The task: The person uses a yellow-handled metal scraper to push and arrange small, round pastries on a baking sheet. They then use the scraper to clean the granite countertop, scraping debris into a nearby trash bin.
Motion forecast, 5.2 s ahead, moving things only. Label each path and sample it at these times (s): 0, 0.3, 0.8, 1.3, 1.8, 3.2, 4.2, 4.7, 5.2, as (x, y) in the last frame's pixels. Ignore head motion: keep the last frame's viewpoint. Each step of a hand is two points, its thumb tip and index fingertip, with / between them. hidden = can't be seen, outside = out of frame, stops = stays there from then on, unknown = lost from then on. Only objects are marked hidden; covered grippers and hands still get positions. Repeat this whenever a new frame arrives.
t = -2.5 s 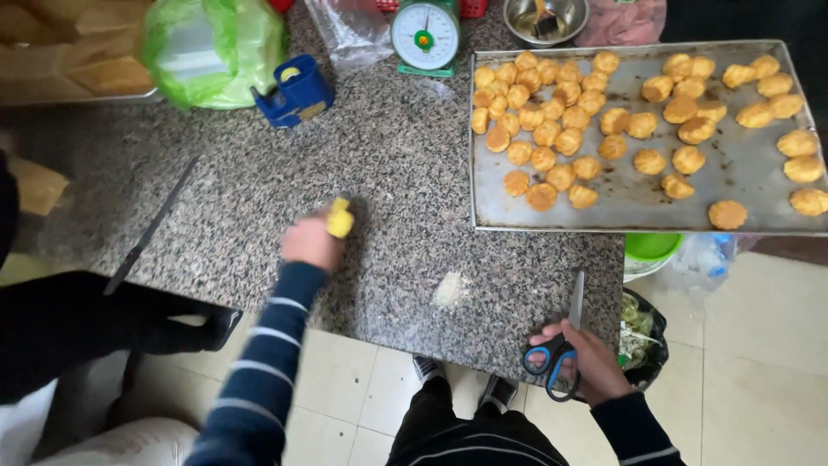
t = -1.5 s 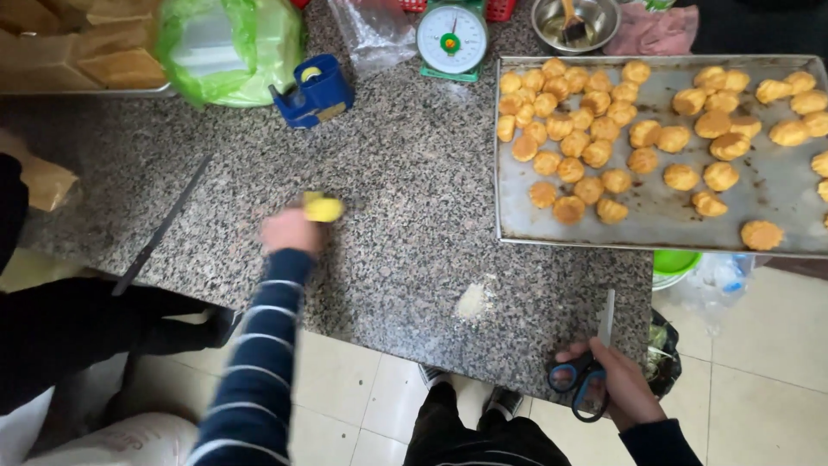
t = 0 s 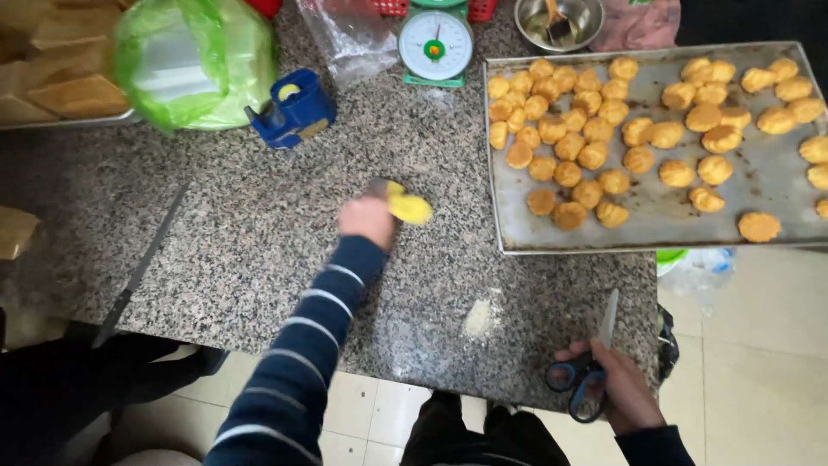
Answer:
yellow-handled metal scraper: (399, 202) (503, 330) (287, 329) (455, 301) (648, 318) (377, 343) (557, 326) (606, 287) (678, 327)
black and blue scissors: (589, 366) (579, 364) (634, 390) (756, 437) outside (769, 440) (582, 394) (610, 369) (610, 369)
left hand: (384, 203)/(381, 195) (485, 326)/(504, 308) (306, 319)/(287, 318) (481, 300)/(465, 298) (663, 339)/(640, 335) (394, 346)/(375, 332) (598, 323)/(563, 311) (641, 294)/(603, 275) (713, 339)/(668, 334)
right hand: (593, 338)/(574, 349) (585, 337)/(561, 345) (639, 358)/(612, 368) (761, 404)/(725, 410) (809, 456)/(770, 455) (785, 411)/(748, 416) (583, 356)/(583, 354) (718, 385)/(689, 374) (779, 419)/(758, 415)

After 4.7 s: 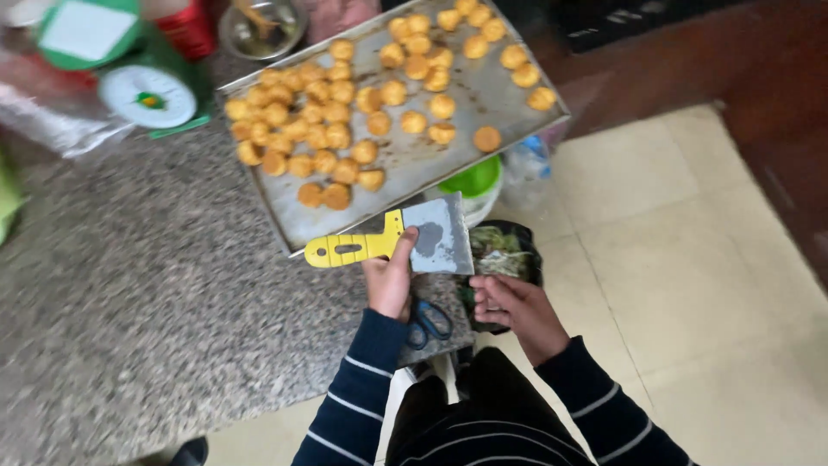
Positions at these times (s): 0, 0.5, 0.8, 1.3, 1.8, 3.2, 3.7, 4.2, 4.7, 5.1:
yellow-handled metal scraper: (396, 241) (466, 245) (479, 255) (506, 280) (500, 281) (480, 283) (633, 297) (630, 307) (549, 298) (499, 351)
left hand: (417, 235)/(396, 231) (484, 244)/(464, 255) (493, 261)/(470, 254) (523, 282)/(495, 270) (512, 282)/(498, 278) (502, 282)/(471, 276) (608, 279)/(616, 251) (603, 284)/(614, 257) (571, 295)/(543, 279) (522, 342)/(500, 336)
right hand: (486, 281)/(474, 282) (534, 285)/(528, 288) (553, 288)/(551, 291) (561, 264)/(568, 271) (556, 250)/(551, 258) (591, 226)/(583, 225) (606, 270)/(582, 240) (627, 287)/(601, 241) (627, 282)/(607, 261) (598, 333)/(580, 330)

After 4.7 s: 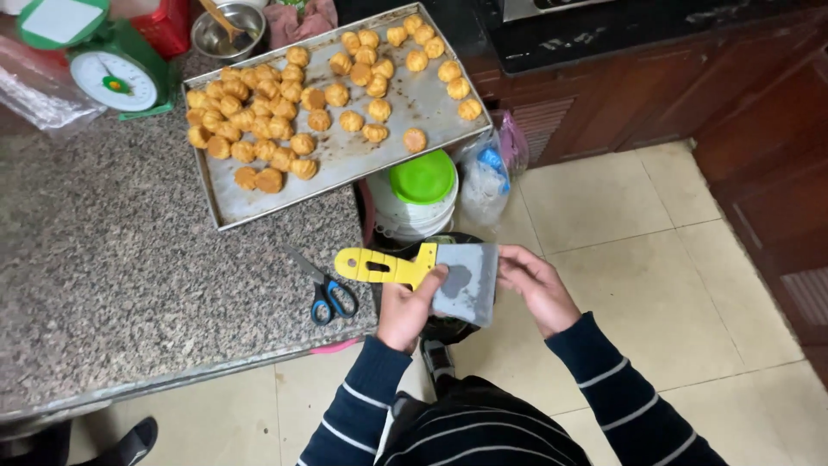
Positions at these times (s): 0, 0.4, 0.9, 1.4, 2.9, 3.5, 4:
yellow-handled metal scraper: (424, 273) (378, 321) (301, 354) (181, 333) (80, 257) stops
left hand: (452, 275)/(433, 261) (403, 316)/(395, 314) (321, 339)/(328, 347) (192, 318)/(201, 317) (337, 193)/(355, 166) (361, 198)/(388, 182) (347, 290)/(338, 293)
right hand: (499, 265)/(484, 245) (464, 309)/(451, 306) (463, 289)/(470, 291) (431, 221)/(438, 244) (391, 240)/(404, 203) (350, 227)/(351, 185) (365, 265)/(362, 260)

